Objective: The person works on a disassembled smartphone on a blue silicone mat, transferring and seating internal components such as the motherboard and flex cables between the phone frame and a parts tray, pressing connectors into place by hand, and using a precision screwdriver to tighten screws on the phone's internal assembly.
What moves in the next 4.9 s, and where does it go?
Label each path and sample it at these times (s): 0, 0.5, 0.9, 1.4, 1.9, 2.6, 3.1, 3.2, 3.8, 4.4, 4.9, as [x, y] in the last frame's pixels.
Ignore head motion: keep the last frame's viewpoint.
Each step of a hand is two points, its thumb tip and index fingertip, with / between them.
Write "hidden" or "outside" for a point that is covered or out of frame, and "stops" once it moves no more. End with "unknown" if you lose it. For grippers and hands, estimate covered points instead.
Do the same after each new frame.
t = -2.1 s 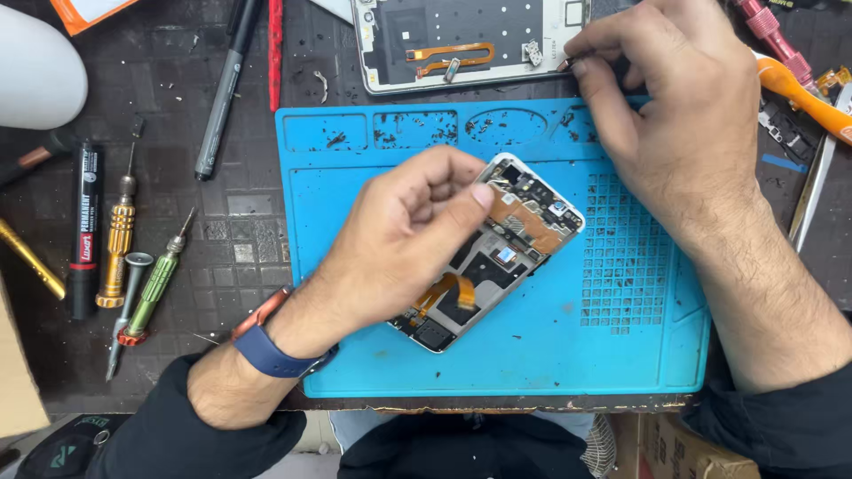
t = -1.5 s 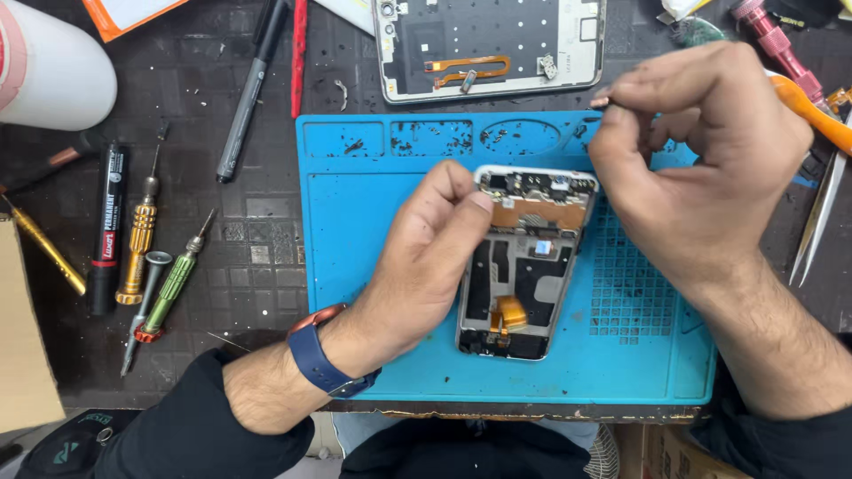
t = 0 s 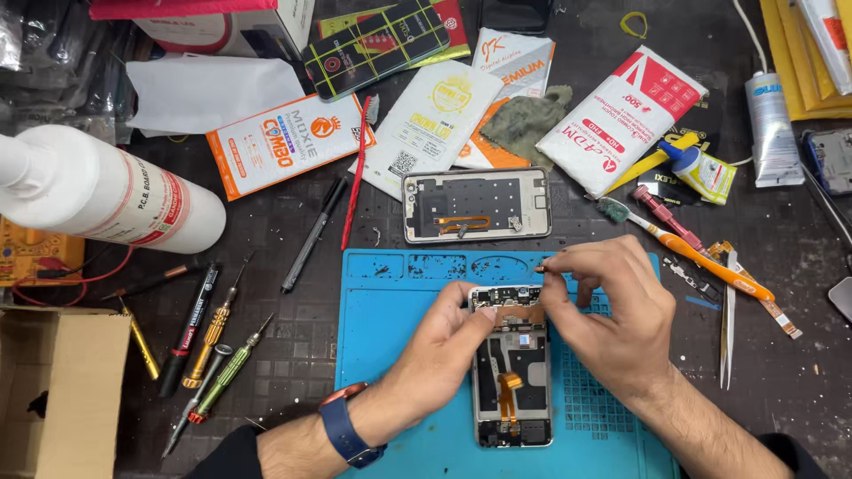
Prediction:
opened white smartphone frame: [511, 366] [516, 358] [520, 359] [523, 364] [525, 368] [530, 367] [535, 370] [536, 370] [538, 378] [541, 374] [545, 381]
motherboard with copper shield: [511, 310] [510, 302] [502, 303] [506, 309] [506, 318] [525, 312] [531, 317] [531, 318] [533, 326] [538, 325] [545, 333]
tiny camera module: [541, 267] [532, 278] [510, 287] [505, 293] [501, 300] [515, 298] [521, 299] [521, 300] hidden hidden hidden
left hand: [487, 308]/[497, 303] [497, 307]/[513, 289] [477, 285]/[516, 289] [497, 299]/[527, 299] [497, 308]/[531, 297] [497, 310]/[528, 306] [506, 312]/[538, 308] [506, 313]/[540, 309] [510, 320]/[542, 319] [506, 314]/[542, 310] [517, 319]/[547, 317]
right hand: [551, 273]/[562, 262] [545, 283]/[539, 265] [523, 297]/[524, 277] [519, 301]/[515, 277] [516, 313]/[506, 282] [524, 304]/[520, 279] [530, 301]/[528, 283] [529, 304]/[528, 289] [531, 314]/[529, 301] [539, 314]/[530, 290] [545, 316]/[549, 311]

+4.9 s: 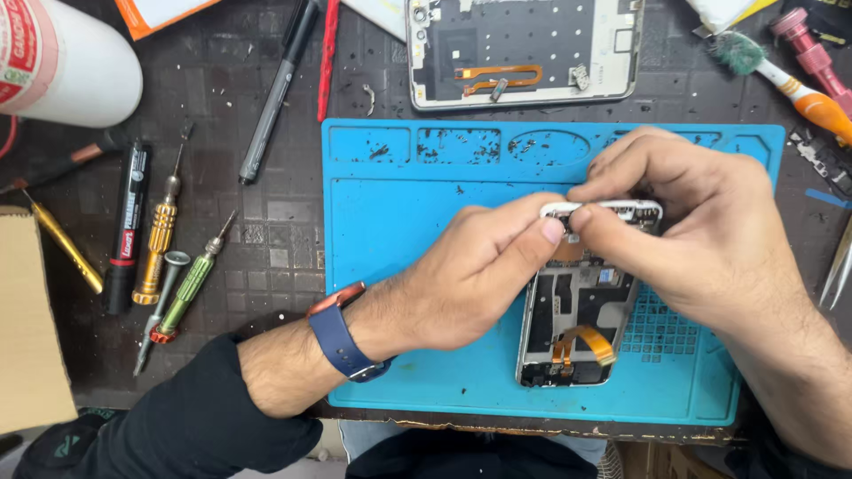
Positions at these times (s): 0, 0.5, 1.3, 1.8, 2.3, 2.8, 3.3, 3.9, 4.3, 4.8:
opened white smartphone frame: [580, 295] [575, 295] [569, 290] [552, 288] [552, 287] [551, 287] [551, 289] [543, 295] [519, 292] [502, 287]
motherboard with copper shield: [586, 239] [584, 240] [581, 229] [565, 230] [565, 229] [562, 228] [567, 230] [564, 232] [556, 236] [529, 232]
tiny camera module: hidden [571, 219] [559, 211] [543, 209] [543, 208] [541, 208] [547, 209] [545, 208] [541, 209] [515, 207]
small silver metal bracket: [579, 77] [579, 77] [579, 77] [579, 77] [572, 77] [589, 81] [587, 87] [603, 114] [619, 141] [585, 224]
left hand: [557, 225]/[590, 220] [544, 225]/[582, 225] [538, 211]/[582, 212] [523, 209]/[567, 211] [534, 229]/[571, 208] [543, 240]/[569, 207] [542, 249]/[571, 212] [535, 257]/[569, 204] [556, 250]/[563, 224] [539, 233]/[547, 205]
right hand: [587, 218]/[592, 211] [591, 212]/[579, 208] [635, 133]/[633, 129] [631, 89]/[623, 63] [583, 94]/[573, 83] [605, 90]/[603, 90] [594, 101]/[599, 95] [619, 74]/[634, 74] [627, 150]/[625, 120] [600, 240]/[582, 209]

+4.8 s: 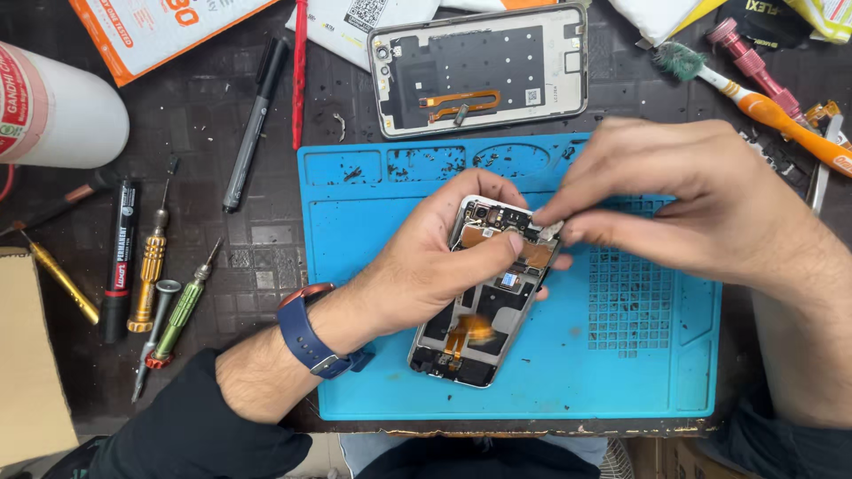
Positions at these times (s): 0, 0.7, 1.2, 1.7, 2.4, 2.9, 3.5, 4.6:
tiny camera module: [494, 216] [491, 213] [488, 215] [490, 226] [479, 218] [476, 222] [489, 221] [489, 228]
small silver metal bracket: [550, 230] [533, 226] [534, 227] [534, 237] [526, 226] [523, 230] [534, 231] [531, 240]
glue tube with blue cap: [825, 13] [825, 13] [825, 13] [825, 13] [825, 13] [825, 13] [817, 22] [826, 60]
left hand: [517, 239]/[524, 212] [513, 238]/[525, 203] [522, 235]/[514, 211] [525, 246]/[502, 230] [515, 235]/[498, 219] [511, 242]/[490, 226] [523, 243]/[507, 221] [520, 276]/[508, 218]
right hand: [576, 242]/[556, 214] [559, 239]/[531, 192] [562, 230]/[542, 194] [556, 239]/[535, 204] [770, 63]/[761, 53] [775, 39]/[768, 29] [743, 8]/outside [759, 21]/[760, 16]

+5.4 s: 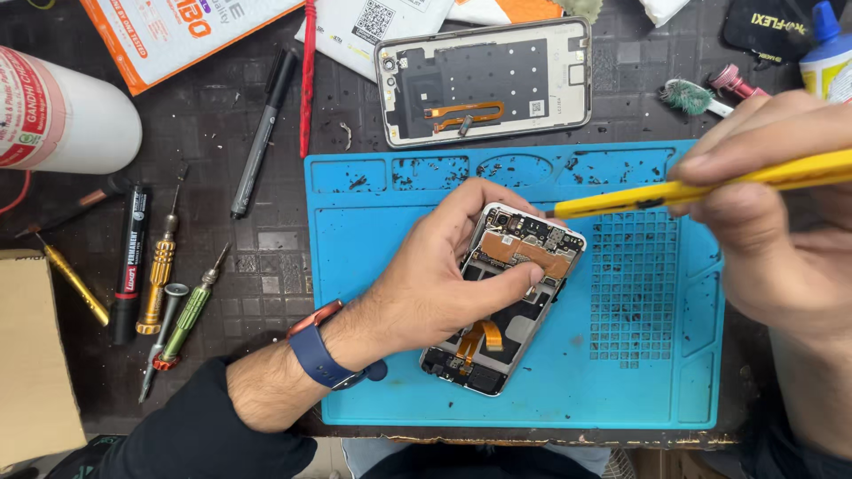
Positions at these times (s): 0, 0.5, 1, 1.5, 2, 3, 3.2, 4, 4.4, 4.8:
opened white smartphone frame: [499, 299] [501, 299] [503, 298] [502, 299] [501, 304] [504, 311] stops
motherboard with copper shield: [527, 247] [529, 247] [532, 247] [530, 247] [531, 253] [539, 261] [540, 266] [542, 285] [544, 294] [546, 284]
yellow utility knife: [706, 188] [698, 197] [681, 272] [680, 144] [632, 143] [623, 151] [622, 155] [642, 122] [630, 126] [630, 126]
left hand: [533, 275]/[533, 218] [536, 277]/[534, 219] [540, 277]/[537, 219] [542, 282]/[537, 216] [538, 306]/[544, 216] [519, 285]/[521, 213] [519, 284]/[521, 228] [522, 298]/[517, 258] [524, 305]/[523, 273] [526, 297]/[534, 267]
right hand: [712, 189]/[705, 172] [664, 203]/[677, 184] [630, 245]/[640, 235] [680, 138]/[647, 142] [649, 114]/[611, 136] [638, 127]/[600, 153] [638, 134]/[601, 156] [639, 145]/[679, 104] [607, 146]/[610, 107] [483, 125]/[472, 104]

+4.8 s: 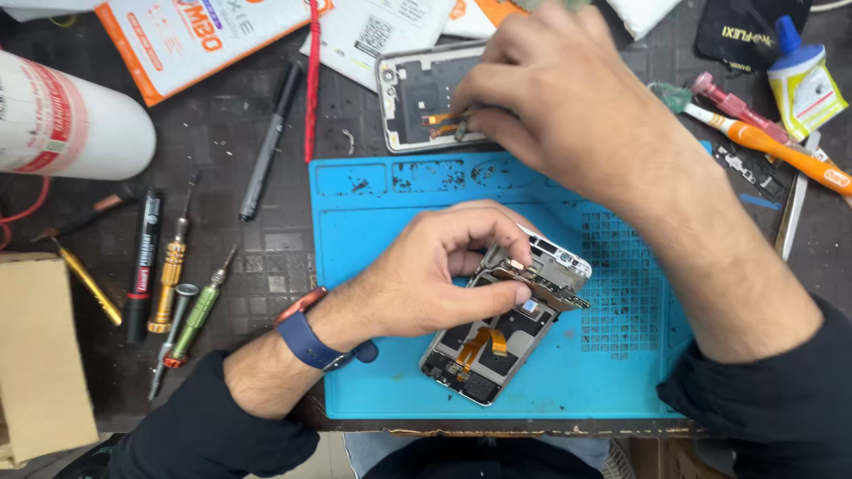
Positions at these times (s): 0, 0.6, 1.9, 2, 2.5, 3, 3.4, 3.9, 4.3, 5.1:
small rectangular earpiece speaker: [461, 129] hidden [604, 200] [596, 207] [547, 253] [547, 255] [547, 255] [550, 253] hidden hidden
left hand: [521, 295]/[528, 266] [526, 298]/[535, 270] [519, 302]/[527, 277] [521, 301]/[528, 276] [521, 301]/[528, 276] [523, 301]/[532, 274] [520, 302]/[528, 279] [523, 302]/[531, 273] [518, 290]/[535, 208] [526, 277]/[519, 223]
right hand: [477, 131]/[466, 112] [514, 96]/[525, 82] [620, 201]/[616, 179] [612, 211]/[606, 186] [572, 260]/[564, 235] [574, 268]/[565, 244] [579, 271]/[561, 253] [590, 250]/[566, 233] [600, 229]/[579, 215] [567, 298]/[567, 278]

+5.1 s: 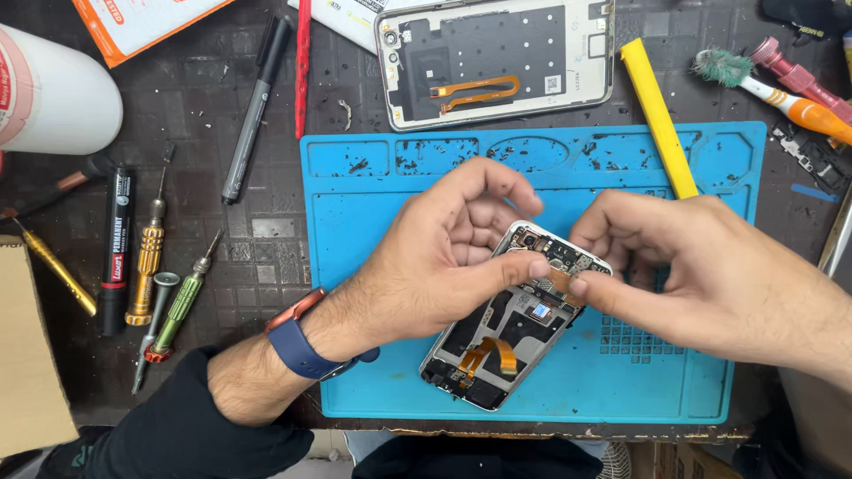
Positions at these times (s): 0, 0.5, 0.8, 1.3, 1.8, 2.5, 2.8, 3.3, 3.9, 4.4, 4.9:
opened white smartphone frame: [513, 315] [512, 317] [513, 319] [512, 321] [513, 326] [511, 326] [511, 325] [512, 319] [519, 304] [530, 298] [528, 302]
motherboard with copper shield: [556, 267] [554, 270] [556, 274] [555, 275] [556, 281] [554, 280] [554, 278] [555, 274] [564, 256] [573, 249] [569, 255]
left hand: [539, 268]/[533, 208] [524, 245]/[542, 218] [520, 244]/[531, 219] [520, 243]/[533, 219] [525, 253]/[531, 224] [521, 263]/[527, 231] [517, 265]/[520, 217] [516, 252]/[521, 204] [524, 235]/[523, 182] [510, 335]/[559, 181] [528, 291]/[560, 178]
right hand: [580, 289]/[581, 266] [581, 289]/[584, 270] [579, 297]/[584, 274] [580, 298]/[583, 272] [582, 303]/[576, 270] [580, 306]/[577, 278] [576, 303]/[571, 275] [636, 202]/[596, 239] [615, 241]/[609, 194] [602, 241]/[590, 201] [571, 249]/[570, 215]

